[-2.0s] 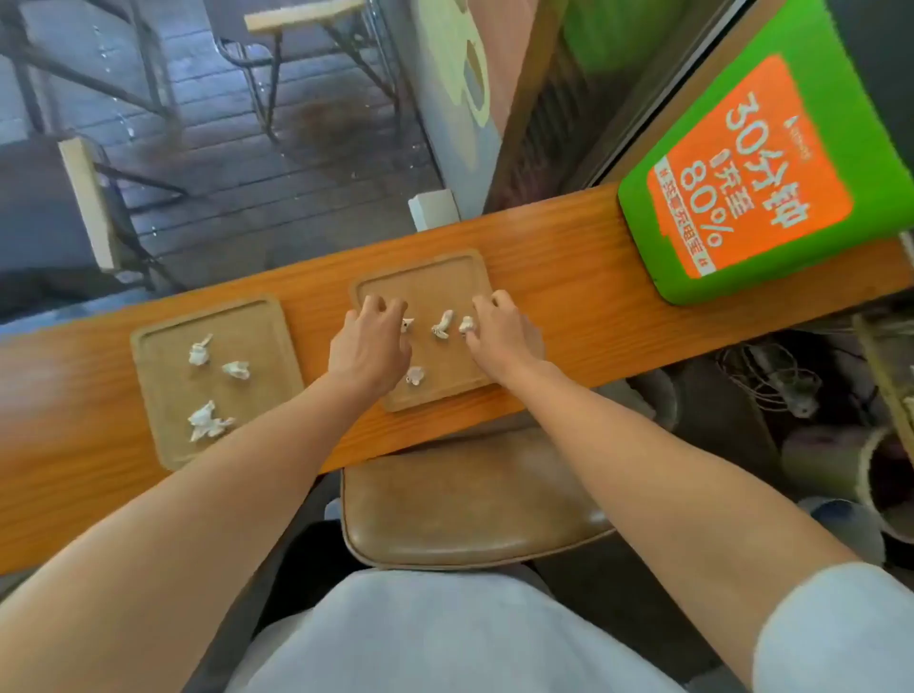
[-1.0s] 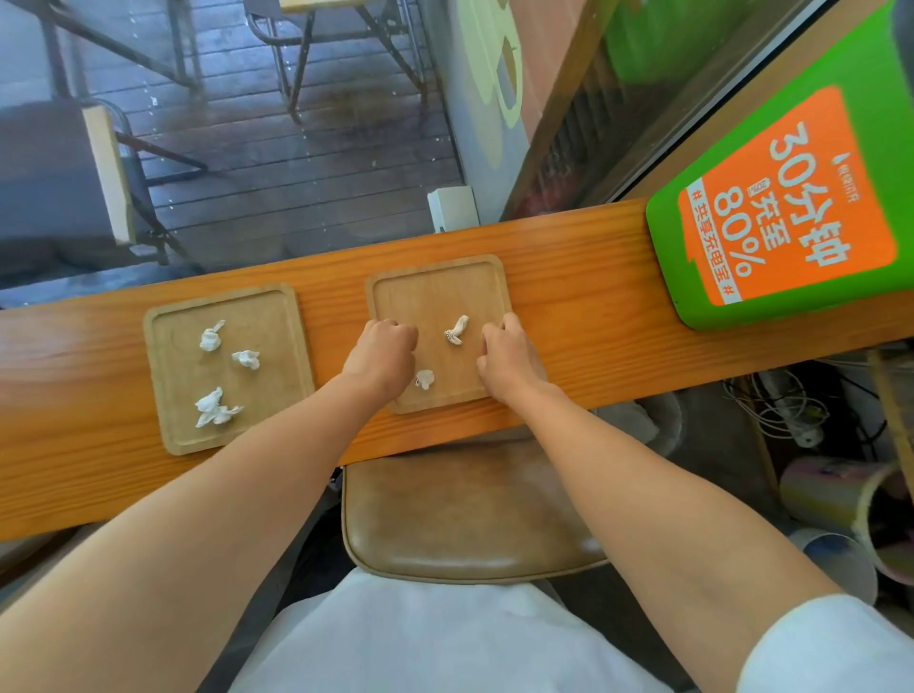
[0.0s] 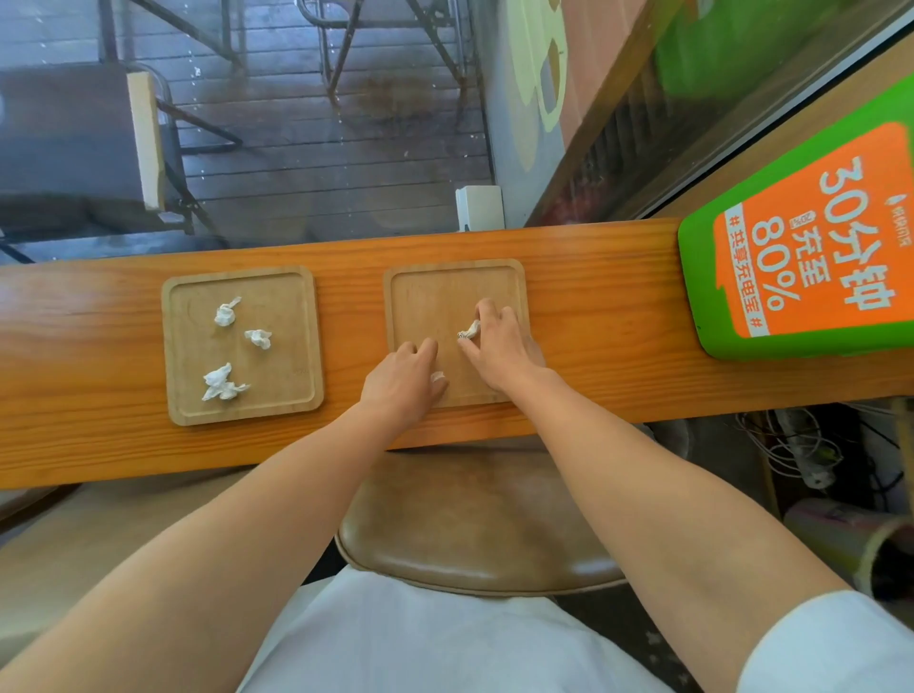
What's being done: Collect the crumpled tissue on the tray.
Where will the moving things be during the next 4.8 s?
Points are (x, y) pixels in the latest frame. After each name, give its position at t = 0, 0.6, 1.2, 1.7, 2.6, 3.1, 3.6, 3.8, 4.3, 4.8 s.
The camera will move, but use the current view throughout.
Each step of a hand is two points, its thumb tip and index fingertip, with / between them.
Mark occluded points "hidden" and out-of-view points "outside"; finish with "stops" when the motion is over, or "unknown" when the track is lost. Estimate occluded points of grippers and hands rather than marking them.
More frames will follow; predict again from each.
large crumpled white tissue: (221, 384) (221, 384) (221, 384) (221, 384) (221, 384) (221, 384) (219, 382) (224, 382) (198, 378) hidden
left hand: (445, 375)/(429, 362) (426, 373)/(422, 378) (321, 373)/(306, 403) (217, 343)/(197, 365) (226, 316)/(217, 317) (176, 340)/(180, 351) (214, 374)/(209, 365) (220, 378)/(218, 371) (185, 367)/(191, 388) (187, 369)/(172, 408)
right hand: (462, 335)/(480, 318) (477, 348)/(470, 350) (338, 343)/(373, 366) (273, 349)/(283, 360) (256, 341)/(262, 339) (257, 352)/(253, 352) (224, 401)/(235, 391) (221, 403)/(238, 397) (214, 392)/(218, 396) (234, 388)/(248, 391)

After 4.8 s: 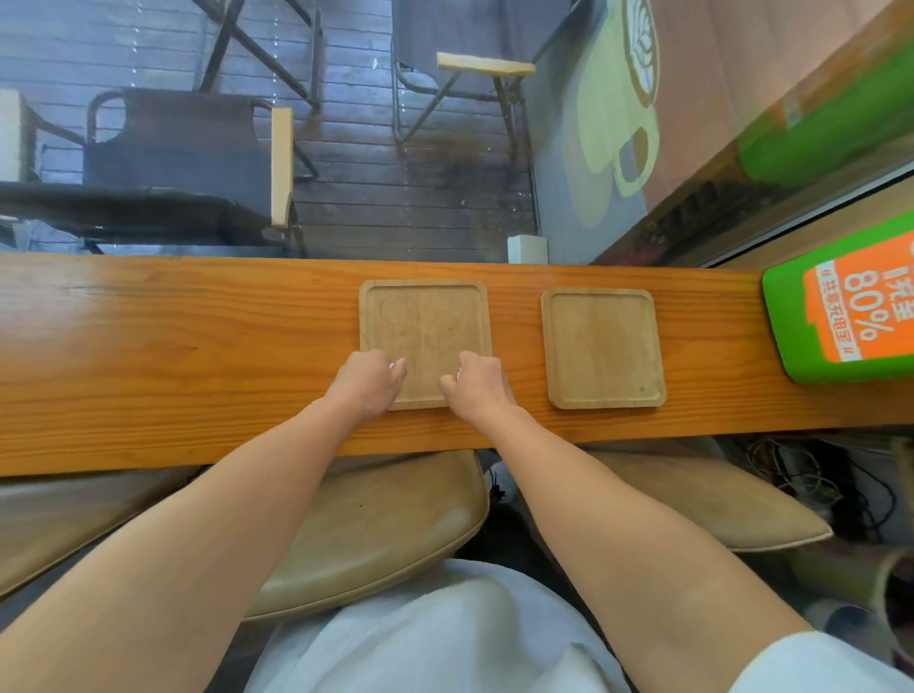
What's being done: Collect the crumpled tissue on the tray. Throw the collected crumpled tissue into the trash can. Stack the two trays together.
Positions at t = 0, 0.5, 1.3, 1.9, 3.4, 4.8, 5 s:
left hand: (401, 357)/(387, 390) (567, 388)/(544, 396) outside (864, 554)/(832, 544) (733, 475)/(735, 459) (649, 459)/(637, 455) (626, 438)/(618, 441)
right hand: (447, 375)/(457, 378) (621, 398)/(607, 415) outside (900, 604)/(891, 618) (765, 490)/(762, 482) (741, 454)/(735, 457) (716, 423)/(715, 429)

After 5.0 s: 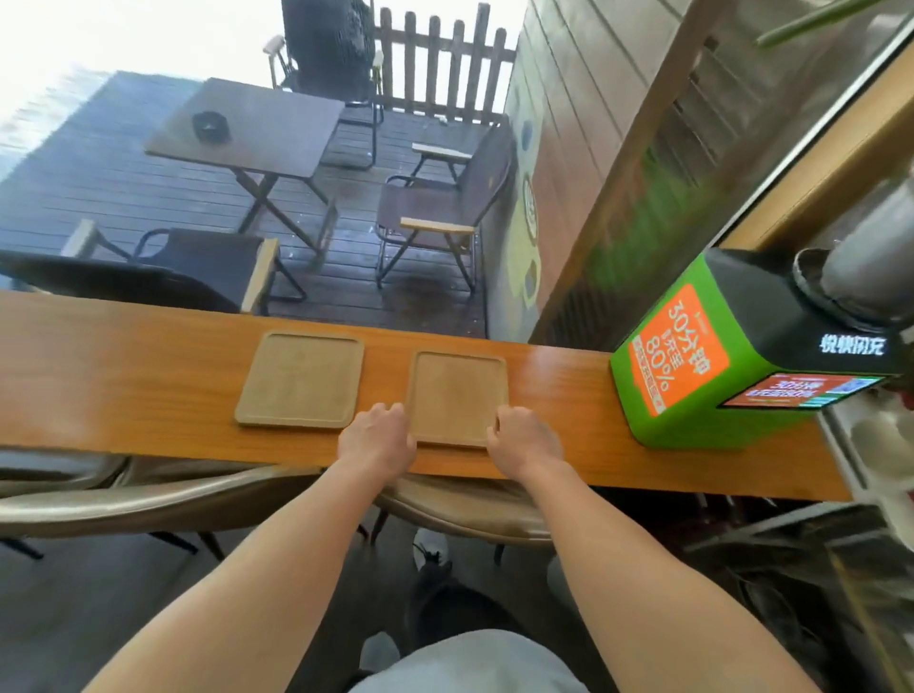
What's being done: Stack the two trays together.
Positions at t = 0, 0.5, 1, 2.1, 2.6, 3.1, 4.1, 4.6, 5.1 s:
wooden tray with a small dark spot: (457, 399) (457, 399) (457, 399) (422, 389) (340, 359) (307, 366) (302, 372) stops
square wooden tray: (301, 380) (301, 380) (301, 380) (301, 380) (301, 380) (301, 380) (301, 380) (316, 396) (317, 400)
left hand: (409, 426)/(401, 428) (404, 399)/(397, 401) (416, 407)/(402, 405) (384, 371)/(371, 397) (294, 342)/(291, 367) (262, 354)/(258, 381) (256, 379)/(240, 395) (251, 382)/(243, 388) (259, 372)/(243, 389)
right hand: (491, 423)/(496, 433) (499, 408)/(500, 410) (497, 412)/(514, 401) (463, 380)/(470, 418) (384, 353)/(388, 384) (349, 357)/(353, 387) (346, 387)/(356, 401) (342, 388)/(357, 397) (341, 377)/(364, 394)

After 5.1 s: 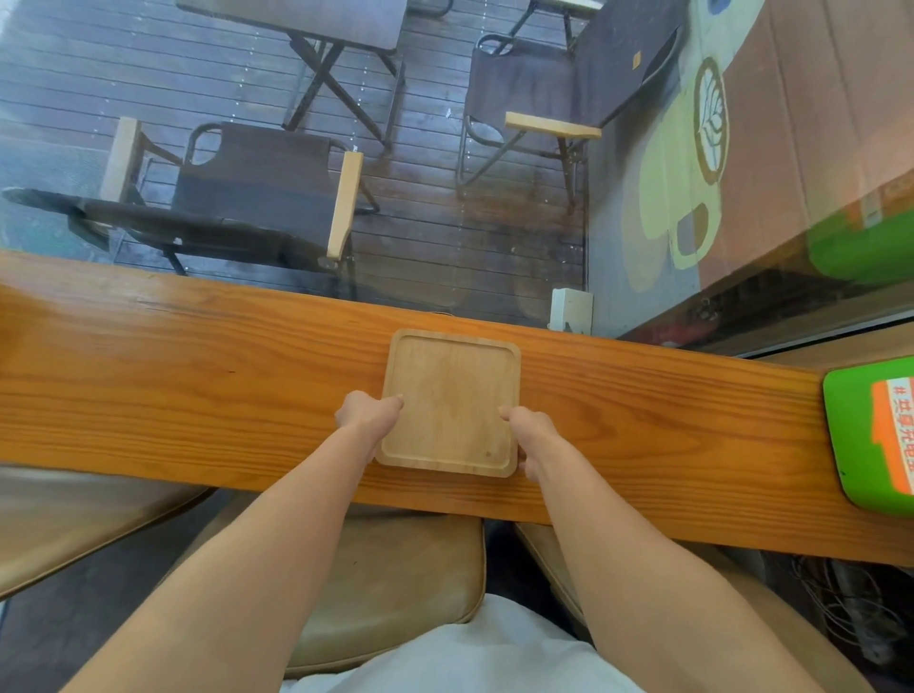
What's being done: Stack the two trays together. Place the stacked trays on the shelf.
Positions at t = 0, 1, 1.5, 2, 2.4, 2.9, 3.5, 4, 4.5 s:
wooden tray with a small dark spot: (450, 402) (514, 363) (879, 648) outside outside outside outside outside outside
square wooden tray: (450, 407) (514, 373) (885, 671) outside outside outside outside outside outside
left hand: (400, 397)/(377, 409) (459, 350)/(441, 338) (828, 568)/(770, 547) outside outside outside outside outside outside
right hand: (501, 411)/(519, 421) (557, 404)/(565, 404) outside/(901, 677) outside outside outside outside outside outside

